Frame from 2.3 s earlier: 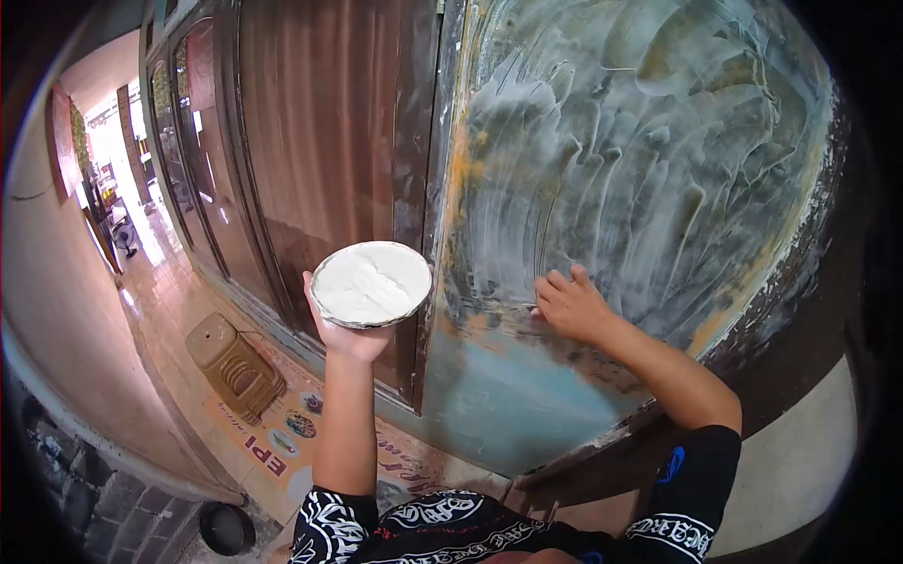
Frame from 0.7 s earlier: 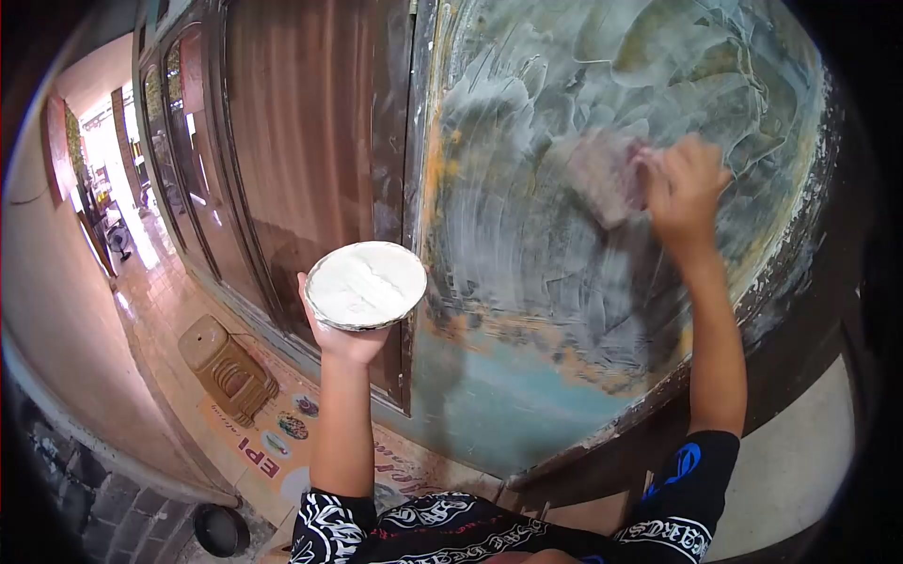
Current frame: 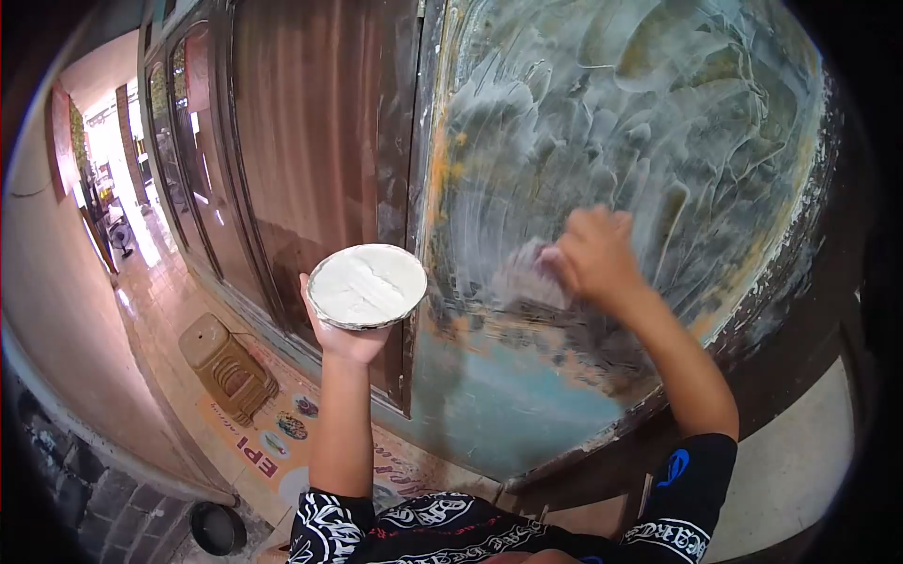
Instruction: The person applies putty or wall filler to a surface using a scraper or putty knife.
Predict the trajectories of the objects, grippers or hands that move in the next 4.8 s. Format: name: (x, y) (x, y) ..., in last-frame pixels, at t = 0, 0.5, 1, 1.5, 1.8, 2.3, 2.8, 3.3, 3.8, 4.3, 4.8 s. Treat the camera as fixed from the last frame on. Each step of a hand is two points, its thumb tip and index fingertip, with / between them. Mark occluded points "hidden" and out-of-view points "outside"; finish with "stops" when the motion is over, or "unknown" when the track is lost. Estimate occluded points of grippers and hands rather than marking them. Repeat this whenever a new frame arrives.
round tub of white putty: (367, 286) (356, 287) (363, 285) (357, 285) (356, 287) (354, 290) (349, 329) (348, 368) (371, 385) (394, 401) (427, 411)
putty-stained reddish scraper: (536, 275) (621, 153) (645, 130) (584, 152) (576, 175) (695, 80) (462, 303) (398, 351) (389, 359) (419, 389) (452, 401)
right hand: (559, 253)/(571, 250) (643, 146)/(651, 151) (662, 130)/(675, 138) (613, 129)/(628, 132) (605, 156)/(619, 157) (718, 73)/(722, 95) (486, 304)/(475, 307) (424, 342)/(414, 342) (412, 348)/(407, 351) (441, 370)/(434, 370) (473, 381)/(468, 382)

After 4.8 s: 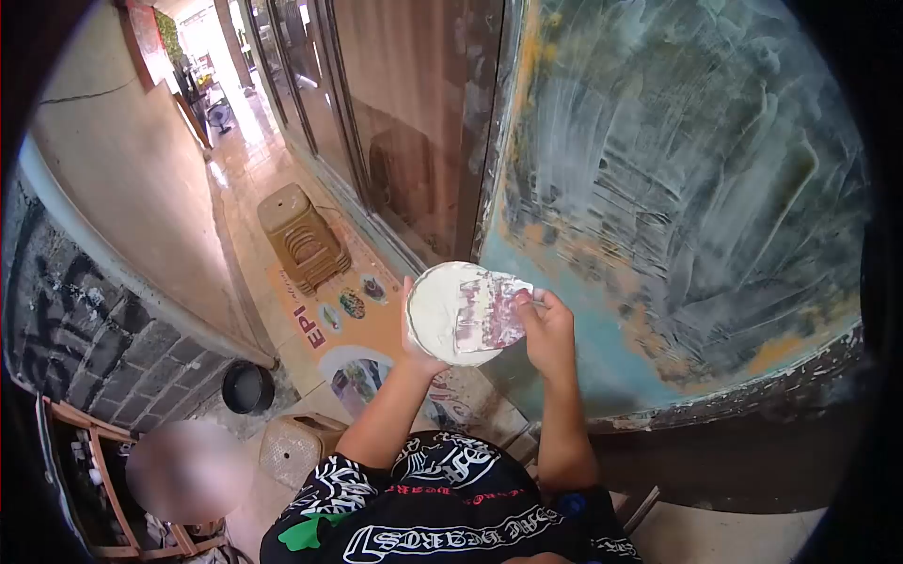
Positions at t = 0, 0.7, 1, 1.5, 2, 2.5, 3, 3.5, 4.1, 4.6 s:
round tub of white putty: (459, 313) (491, 317) (494, 314) (498, 312) (494, 311) (497, 314) (495, 311) (495, 300) (482, 211) (434, 191)
putty-stained reddish scraper: (490, 312) (516, 314) (521, 312) (525, 312) (530, 309) (526, 312) (529, 305) (540, 288) (522, 129) (522, 140)
left hand: (406, 276)/(469, 270) (439, 277)/(500, 275) (441, 273)/(503, 271) (444, 272)/(506, 270) (446, 271)/(507, 268) (448, 272)/(510, 270) (447, 271)/(510, 270) (445, 257)/(512, 256) (428, 181)/(486, 173) (387, 167)/(438, 157)
right hand: (519, 297)/(516, 296) (545, 301)/(541, 298) (552, 297)/(548, 296) (554, 295)/(550, 293) (558, 294)/(555, 292) (553, 299)/(549, 295) (552, 289)/(548, 286) (565, 266)/(558, 263) (546, 118)/(561, 121) (537, 136)/(549, 135)

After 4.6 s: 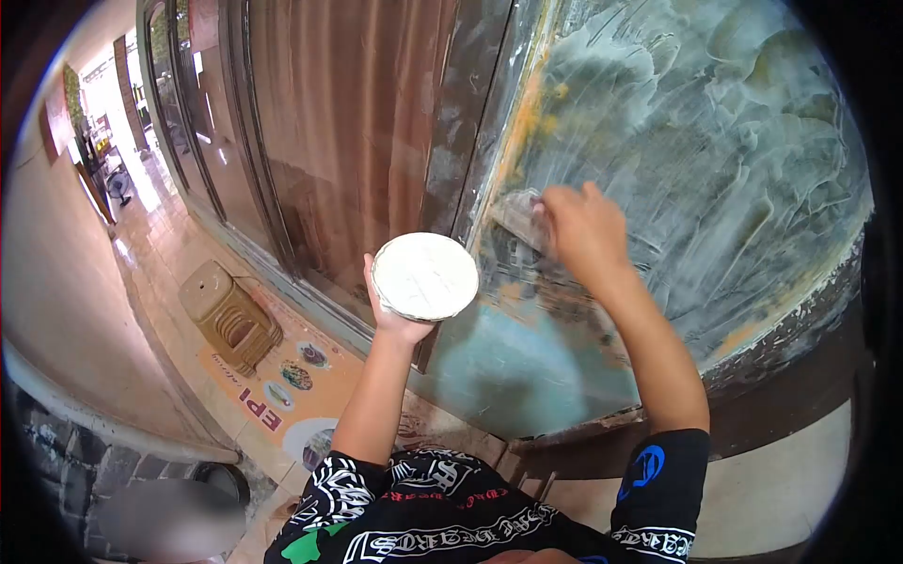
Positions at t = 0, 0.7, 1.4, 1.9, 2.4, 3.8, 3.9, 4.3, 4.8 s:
round tub of white putty: (425, 276) (405, 273) (400, 276) (400, 291) (399, 296) (385, 303) (380, 304) (385, 302) hidden
putty-stained reddish scraper: (523, 219) (544, 188) (492, 266) (491, 264) (489, 272) (553, 183) (499, 264) (559, 173) (565, 176)
left hand: (366, 256)/(421, 237) (349, 242)/(408, 231) (345, 241)/(411, 233) (347, 255)/(409, 248) (348, 260)/(410, 254) (331, 266)/(400, 260) stops
right hand: (540, 214)/(549, 211) (565, 190)/(566, 187) (520, 254)/(520, 249) (515, 258)/(520, 252) (514, 266)/(516, 261) (563, 203)/(572, 204) (523, 268)/(528, 263) (570, 184)/(582, 186) (583, 187)/(591, 186)

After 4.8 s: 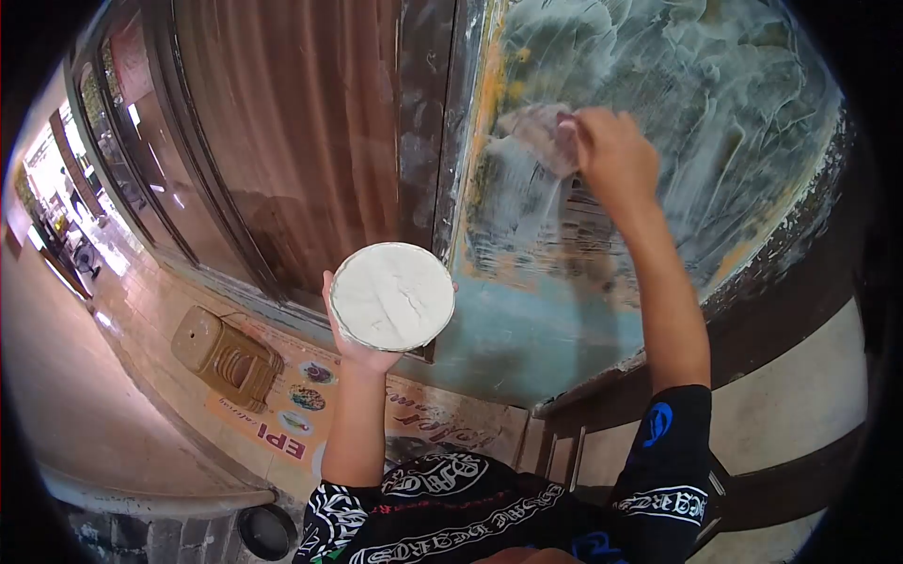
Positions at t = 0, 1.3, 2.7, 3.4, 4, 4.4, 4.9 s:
round tub of white putty: hidden (387, 251) (374, 256) (365, 253) (359, 253) (361, 254) (365, 259)
putty-stained reddish scraper: (543, 137) (507, 195) (517, 219) (533, 159) (549, 164) (523, 249) (579, 99)
right hand: (563, 145)/(571, 142) (526, 190)/(535, 187) (543, 206)/(544, 202) (556, 142)/(564, 133) (570, 145)/(573, 140) (548, 229)/(547, 224) (602, 105)/(609, 105)

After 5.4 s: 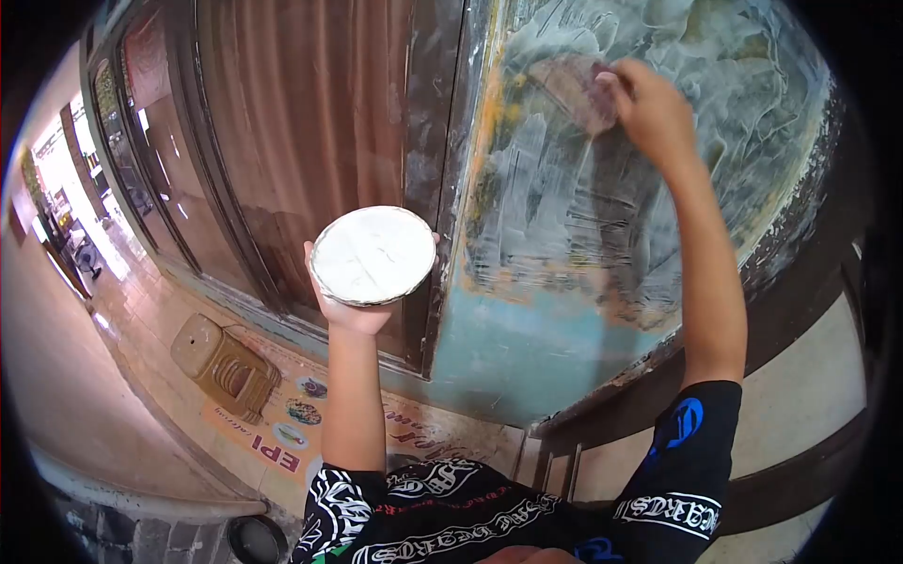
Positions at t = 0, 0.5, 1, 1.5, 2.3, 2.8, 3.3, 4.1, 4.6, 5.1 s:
round tub of white putty: (370, 266) (369, 266) (350, 276) (345, 271) (346, 266) (345, 267) (353, 263) (375, 252) (390, 243) (416, 244)
putty-stained reddish scraper: (578, 90) (506, 227) (484, 293) (470, 274) (481, 281) (487, 244) (591, 73) (636, 95) (672, 52) (591, 187)
right hand: (600, 99)/(603, 95) (525, 215)/(530, 211) (500, 282)/(500, 277) (489, 265)/(494, 262) (494, 261)/(495, 258) (509, 236)/(511, 231) (617, 75)/(622, 77) (654, 103)/(658, 97) (700, 52)/(703, 51) (620, 173)/(623, 166)

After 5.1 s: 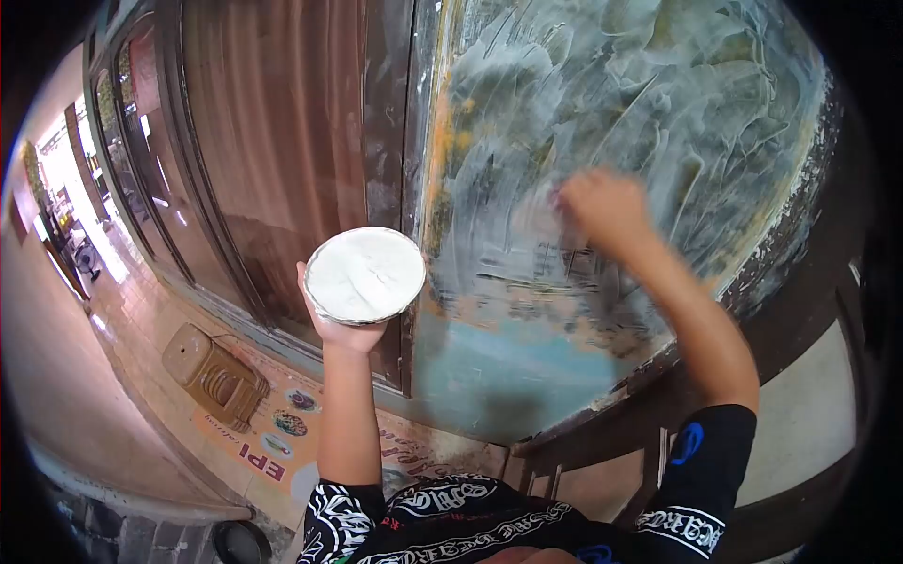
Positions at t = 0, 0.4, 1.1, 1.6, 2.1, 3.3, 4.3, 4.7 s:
round tub of white putty: (364, 276) (377, 271) (384, 272) (359, 281) (348, 289) (386, 290) (393, 279) (393, 274)
putty-stained reddish scraper: (547, 214) (562, 201) (530, 285) (594, 108) (546, 126) (609, 215) (589, 338) (717, 153)
left hand: (298, 265)/(352, 234) (306, 265)/(365, 229) (316, 264)/(373, 231) (290, 275)/(343, 241) (279, 282)/(335, 247) (315, 280)/(376, 245) (323, 267)/(385, 236) (321, 261)/(387, 229)
right hand: (579, 199)/(583, 191) (600, 189)/(606, 183) (554, 273)/(558, 266) (606, 134)/(619, 130) (576, 121)/(590, 121) (639, 216)/(649, 213) (608, 323)/(609, 320) (719, 183)/(725, 183)

